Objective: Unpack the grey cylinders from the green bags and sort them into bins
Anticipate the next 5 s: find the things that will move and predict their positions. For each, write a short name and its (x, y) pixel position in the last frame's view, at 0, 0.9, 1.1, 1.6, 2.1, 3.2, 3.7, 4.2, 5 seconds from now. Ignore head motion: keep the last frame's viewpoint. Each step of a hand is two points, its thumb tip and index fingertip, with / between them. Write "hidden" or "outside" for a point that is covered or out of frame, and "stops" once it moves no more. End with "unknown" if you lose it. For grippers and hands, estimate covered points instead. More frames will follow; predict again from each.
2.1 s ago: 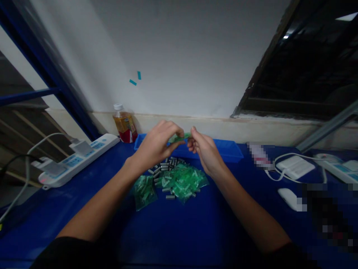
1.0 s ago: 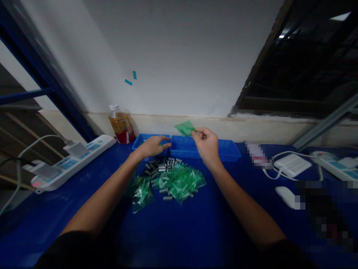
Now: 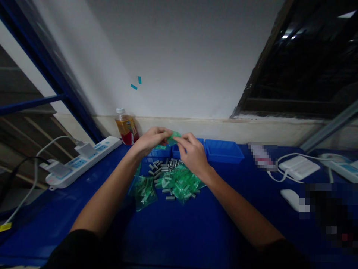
small green plastic bag: (174, 138) (156, 146) (156, 146) (156, 146) (156, 146) (156, 146) (156, 146) hidden hidden
small green plastic bag: (144, 188) (144, 188) (141, 188) (141, 197) (139, 200) (187, 129) (172, 132) (152, 143) (158, 147)
small green plastic bag: (146, 198) hidden hidden (143, 218) (141, 224) (141, 200) (141, 200) (141, 200) (140, 207)
left hand: (173, 132)/(173, 138) (157, 136)/(154, 133) (160, 137)/(157, 134) (160, 137)/(159, 133) (154, 138)/(155, 133) (180, 144)/(186, 132) (169, 133)/(171, 135) (148, 140)/(147, 134) (151, 144)/(147, 138)
right hand: (179, 144)/(172, 139) (140, 228)/(136, 203) (137, 212)/(136, 190) (141, 206)/(147, 201) (146, 232)/(139, 213) (188, 130)/(184, 131) (181, 146)/(170, 136) (170, 155)/(165, 150) (138, 230)/(145, 212)

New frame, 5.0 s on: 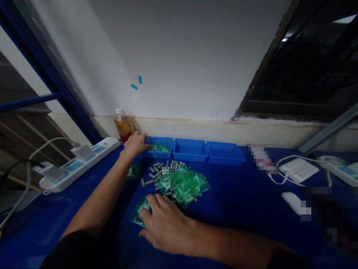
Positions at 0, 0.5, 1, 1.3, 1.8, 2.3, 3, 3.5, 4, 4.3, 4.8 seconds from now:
small green plastic bag: (142, 212) (144, 197) (179, 141) (188, 139) (174, 144) (163, 146) (157, 150) stops
small green plastic bag: hidden hidden hidden hidden hidden hidden (187, 191) (189, 189) (185, 204) (187, 206) (177, 195)
left hand: (152, 145)/(147, 139) (151, 147)/(147, 134) (182, 144)/(180, 147) (177, 138)/(188, 135) (175, 139)/(176, 142) (166, 146)/(160, 143) (164, 172)/(170, 164) (182, 195)/(188, 188) (175, 184)/(175, 180) (170, 187)/(181, 184) (179, 183)/(176, 188)
right hand: (139, 236)/(147, 217) (146, 212)/(143, 203) (181, 152)/(178, 142) (196, 132)/(189, 142) (183, 151)/(174, 144) (188, 186)/(187, 172) (184, 196)/(186, 180) (197, 182)/(194, 187) (189, 196)/(182, 188) (190, 185)/(184, 184) (184, 197)/(176, 189)

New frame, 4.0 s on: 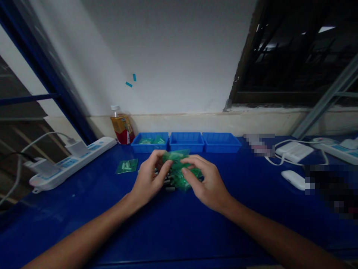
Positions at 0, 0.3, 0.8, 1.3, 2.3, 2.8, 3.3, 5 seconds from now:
small green plastic bag: (178, 161) (180, 166) (171, 160) (185, 170) (150, 144) (150, 152) stops
small green plastic bag: (127, 166) (127, 166) (127, 166) (127, 166) (127, 166) (127, 166) (128, 166) (193, 160)
left hand: (171, 163)/(171, 160) (167, 168)/(177, 164) (175, 162)/(173, 170) (181, 178)/(185, 170) (149, 133)/(140, 130) unknown
right hand: (185, 170)/(178, 164) (186, 160)/(181, 163) (181, 174)/(172, 168) (191, 161)/(185, 161) (179, 188)/(175, 180) (177, 186)/(175, 180) (176, 186)/(175, 181) (197, 155)/(190, 152)

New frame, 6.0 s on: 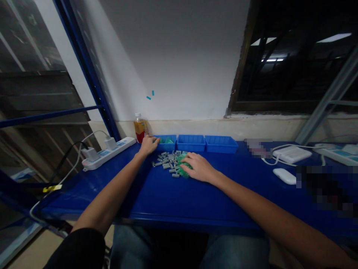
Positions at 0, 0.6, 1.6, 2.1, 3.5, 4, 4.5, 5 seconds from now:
small green plastic bag: hidden (183, 162) (180, 158) (187, 149) (160, 143) stops
left hand: (160, 139)/(159, 142) (164, 140)/(164, 138) (181, 147)/(183, 145) (194, 162)/(195, 161) (156, 140)/(154, 139) (157, 140)/(157, 139) (173, 155)/(177, 154) (175, 155)/(175, 154)
right hand: (180, 166)/(181, 163) (187, 161)/(188, 158) (186, 153)/(186, 159) (193, 147)/(193, 153) unknown

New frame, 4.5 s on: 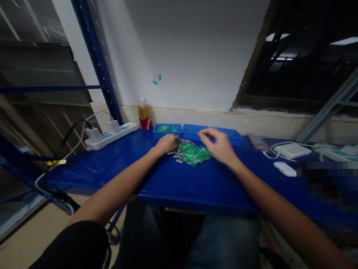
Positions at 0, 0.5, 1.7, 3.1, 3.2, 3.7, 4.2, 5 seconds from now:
small grey cylinder: hidden hidden (192, 137) (190, 138) (200, 134) (226, 133) hidden hidden
left hand: (176, 143)/(181, 142) (179, 143)/(178, 142) (191, 140)/(192, 139) (187, 137)/(187, 141) (182, 138)/(184, 139) (177, 143)/(177, 142) (185, 142)/(188, 141) (193, 135)/(190, 142)
right hand: (199, 139)/(198, 135) (185, 153)/(183, 149) (194, 138)/(193, 143) (193, 139)/(193, 139) (197, 136)/(198, 138) (225, 132)/(224, 133) (218, 131)/(221, 136) (192, 142)/(193, 141)

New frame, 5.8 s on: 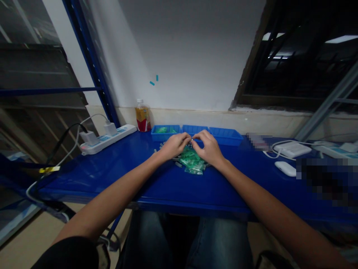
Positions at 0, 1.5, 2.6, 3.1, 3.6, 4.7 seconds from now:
small grey cylinder: (191, 138) (188, 136) (208, 128) hidden hidden hidden
small grey cylinder: hidden hidden hidden (182, 139) (188, 139) (195, 136)
left hand: (190, 140)/(190, 143) (188, 136)/(184, 143) (180, 142)/(182, 142) (183, 138)/(180, 142) (189, 135)/(185, 143) (185, 136)/(186, 140)
right hand: (193, 142)/(192, 140) (188, 142)/(189, 139) (208, 131)/(207, 129) (207, 135)/(209, 131) (190, 142)/(191, 142) (196, 137)/(197, 137)

